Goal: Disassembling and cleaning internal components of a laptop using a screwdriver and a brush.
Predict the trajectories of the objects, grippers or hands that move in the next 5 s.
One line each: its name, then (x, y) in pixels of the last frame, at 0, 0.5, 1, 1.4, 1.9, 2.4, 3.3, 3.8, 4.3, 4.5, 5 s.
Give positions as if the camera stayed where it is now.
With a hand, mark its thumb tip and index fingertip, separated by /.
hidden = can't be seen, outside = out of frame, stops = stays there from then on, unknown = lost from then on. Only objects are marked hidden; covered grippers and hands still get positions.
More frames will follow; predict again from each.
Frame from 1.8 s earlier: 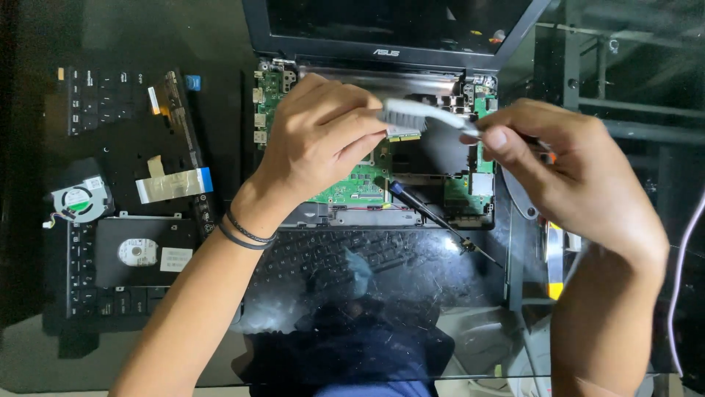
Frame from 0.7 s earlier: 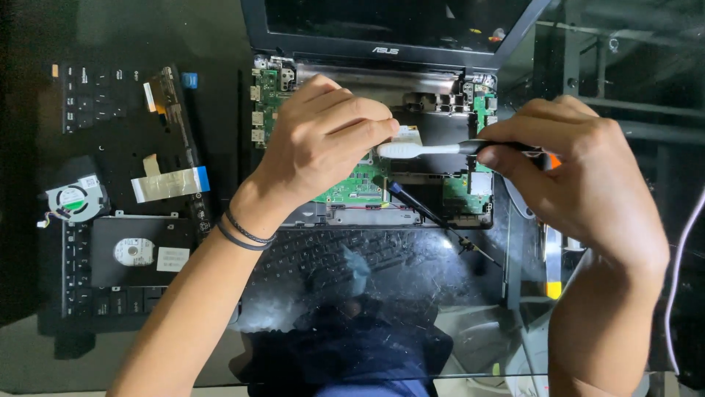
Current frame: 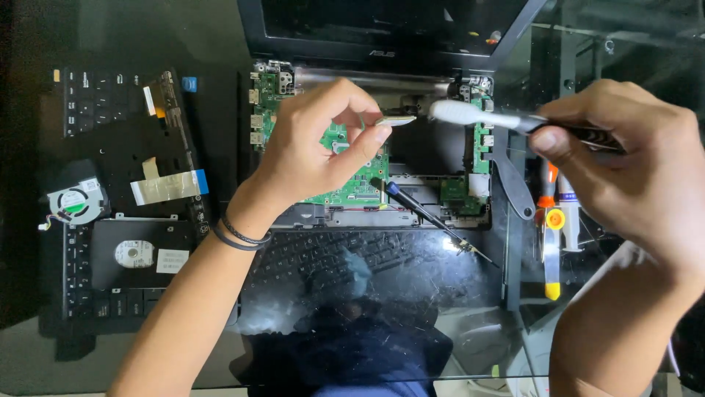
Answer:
white and black toothbrush: (529, 125) (466, 123) (518, 94) (454, 95) (446, 94) (480, 122) (468, 122) (478, 124) (475, 121) (471, 123) (494, 117)
small wireless card: (397, 120) (397, 125) (389, 103) (416, 144) (407, 133) (391, 122) (392, 124) (398, 127) (393, 126) (400, 131) (385, 115)
left hand: (384, 126)/(372, 129) (389, 131)/(377, 132) (385, 118)/(366, 127) (404, 141)/(405, 139) (402, 143)/(394, 141) (388, 126)/(383, 122) (385, 126)/(382, 122) (390, 130)/(388, 121) (387, 127)/(383, 121) (394, 133)/(391, 127) (383, 125)/(381, 120)
right hand: (530, 137)/(537, 120) (476, 134)/(483, 118) (513, 110)/(521, 110) (438, 152)/(421, 140) (420, 152)/(421, 129) (497, 122)/(489, 114) (485, 121)/(473, 120) (489, 122)/(479, 119) (494, 118)/(482, 117) (486, 121)/(475, 119) (509, 114)/(500, 112)

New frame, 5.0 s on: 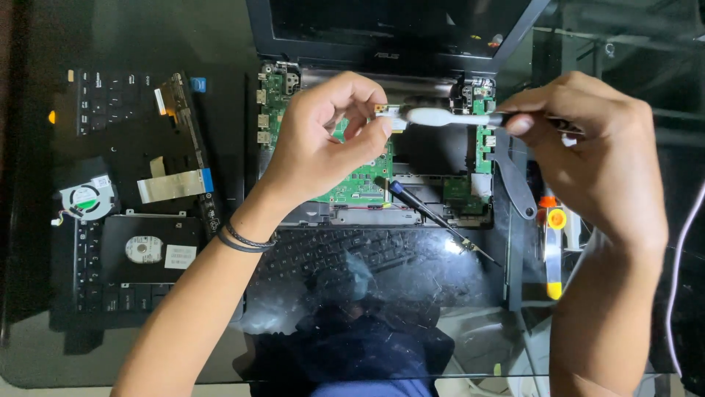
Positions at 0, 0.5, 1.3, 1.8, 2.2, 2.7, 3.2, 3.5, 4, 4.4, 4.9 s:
white and black toothbrush: (496, 118) (513, 116) (463, 139) (507, 125) (483, 130) (528, 105) (464, 151) (441, 177) (487, 113) (519, 91) (489, 108)
small wireless card: (390, 116) (389, 107) (390, 118) (394, 121) (405, 133) (403, 123) (422, 125) (434, 126) (396, 109) (406, 112) (463, 176)
left hand: (388, 125)/(386, 120) (385, 116)/(381, 113) (389, 126)/(380, 133) (394, 123)/(383, 131) (401, 130)/(399, 127) (396, 126)/(390, 128) (423, 163)/(415, 133) (418, 147)/(412, 153) (380, 117)/(373, 128) (387, 121)/(379, 133) (439, 163)/(446, 160)
right hand: (510, 115)/(501, 113) (519, 115)/(515, 113) (478, 130)/(472, 128) (522, 119)/(516, 114) (507, 126)/(501, 118) (538, 113)/(536, 111) (445, 153)/(455, 144) (441, 154)/(446, 142) (504, 117)/(503, 118) (521, 108)/(524, 108) (458, 166)/(439, 155)

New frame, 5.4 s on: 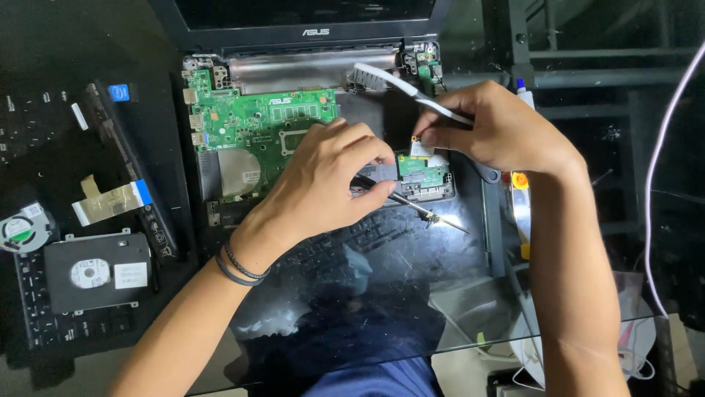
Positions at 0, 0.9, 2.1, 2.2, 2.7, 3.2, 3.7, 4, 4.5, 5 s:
white and black toothbrush: (430, 104) (408, 131) (398, 140) (398, 140) (398, 141) (425, 103) (445, 96) (442, 101) (433, 114) (418, 134)
small wireless card: (422, 148) (415, 166) hidden hidden hidden (412, 166) stops
black screwdriver with blue cap: (405, 202) (410, 205) (413, 200) (412, 200) (412, 199) (411, 198) (405, 194) (406, 194) (411, 178) (446, 107)
left hand: (393, 183)/(387, 164) (394, 194)/(387, 177) (390, 195)/(379, 193) (387, 191)/(377, 195) (389, 190)/(374, 195) (395, 201)/(376, 188) (390, 191)/(383, 185) (392, 190)/(386, 182) (392, 175)/(383, 168) (386, 183)/(373, 121)
right hand: (420, 143)/(412, 140) (412, 156)/(413, 151) (410, 166)/(427, 163) (410, 170)/(428, 162) (411, 170)/(425, 163) (425, 143)/(430, 130) (459, 122)/(447, 101) (458, 137)/(446, 106) (399, 193)/(391, 160) (445, 113)/(440, 98)

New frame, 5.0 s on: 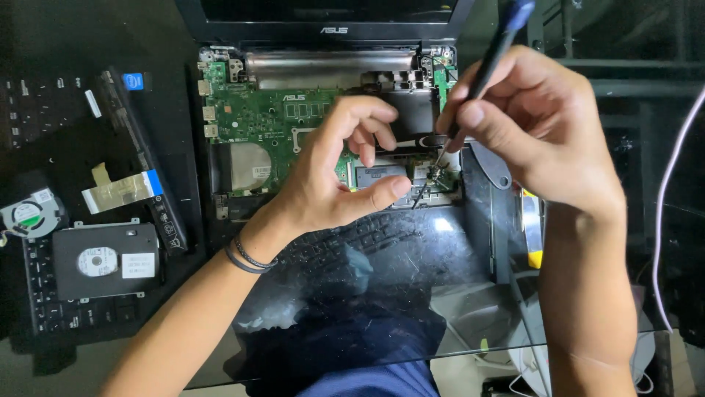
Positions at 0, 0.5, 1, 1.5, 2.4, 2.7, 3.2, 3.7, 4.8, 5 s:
black screwdriver with blue cap: (465, 110) (463, 94) (455, 99) (507, 65) (528, 56) (526, 55) (524, 56) (527, 54) (549, 114) (539, 116)
tiny screw: hidden hidden hidden (374, 126) (379, 115) (379, 114) (379, 115) (388, 116) (448, 157) (447, 155)
left hand: (401, 185)/(390, 121) (402, 153)/(399, 149) (387, 143)/(387, 149) (371, 126)/(363, 132) (378, 125)/(360, 112) (376, 125)/(356, 114) (378, 123)/(363, 118) (378, 126)/(367, 113) (418, 191)/(416, 161) (418, 190)/(415, 159)
right hand: (465, 116)/(460, 102) (482, 84)/(480, 67) (468, 92)/(472, 77) (530, 49)/(553, 27) (569, 33)/(583, 21) (568, 35)/(580, 23) (563, 36)/(580, 21) (568, 29)/(581, 19) (563, 110)/(583, 89) (547, 117)/(565, 97)

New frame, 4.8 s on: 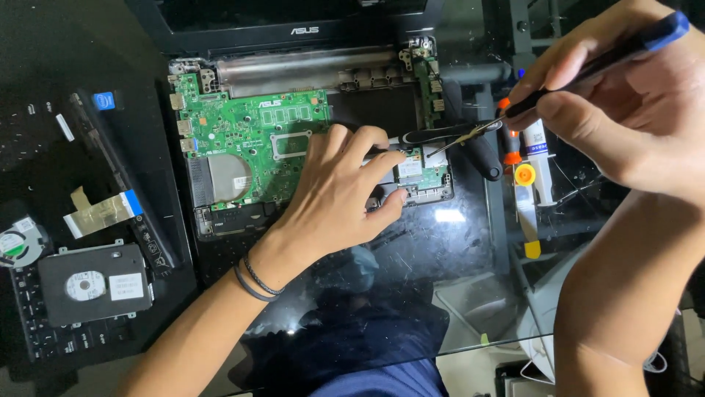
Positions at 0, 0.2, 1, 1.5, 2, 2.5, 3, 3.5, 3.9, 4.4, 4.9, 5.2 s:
black screwdriver with blue cap: (527, 105) (516, 108) (503, 115) (490, 119) (489, 110) (489, 109) (486, 103) (486, 102) (487, 97) (490, 87) (497, 86) (491, 89)
right hand: (541, 100)/(560, 76) (524, 108)/(542, 87) (509, 118)/(514, 102) (495, 129)/(516, 91) (499, 90)/(514, 48) (485, 101)/(514, 61) (523, 70)/(505, 31) (489, 63)/(506, 47) (493, 66)/(513, 31) (486, 57)/(513, 28) (505, 45)/(517, 25) (485, 66)/(519, 46)

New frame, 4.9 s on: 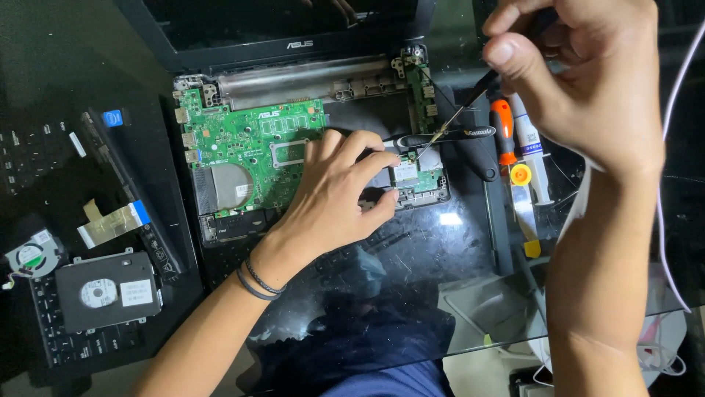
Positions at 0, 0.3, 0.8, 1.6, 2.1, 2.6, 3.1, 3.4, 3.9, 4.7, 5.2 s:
black screwdriver with blue cap: (479, 88) (474, 92) (467, 102) (470, 105) (469, 106) (567, 102) (421, 84) (377, 101) (383, 124) (387, 134) (391, 135)
left hand: (394, 193)/(393, 166) (394, 193)/(393, 166) (394, 193)/(393, 164) (392, 192)/(392, 164) (393, 195)/(392, 166) (386, 184)/(384, 168) (302, 132)/(324, 117) (290, 132)/(305, 132) (300, 141)/(301, 146) (302, 143)/(315, 153) (304, 140)/(317, 153)
right hand: (483, 49)/(495, 30) (466, 70)/(498, 49) (458, 89)/(500, 59) (456, 93)/(502, 62) (454, 101)/(491, 78) (577, 43)/(578, 25) (458, 76)/(465, 53) (399, 99)/(409, 76) (398, 136)/(384, 112) (403, 136)/(389, 126) (409, 138)/(395, 125)

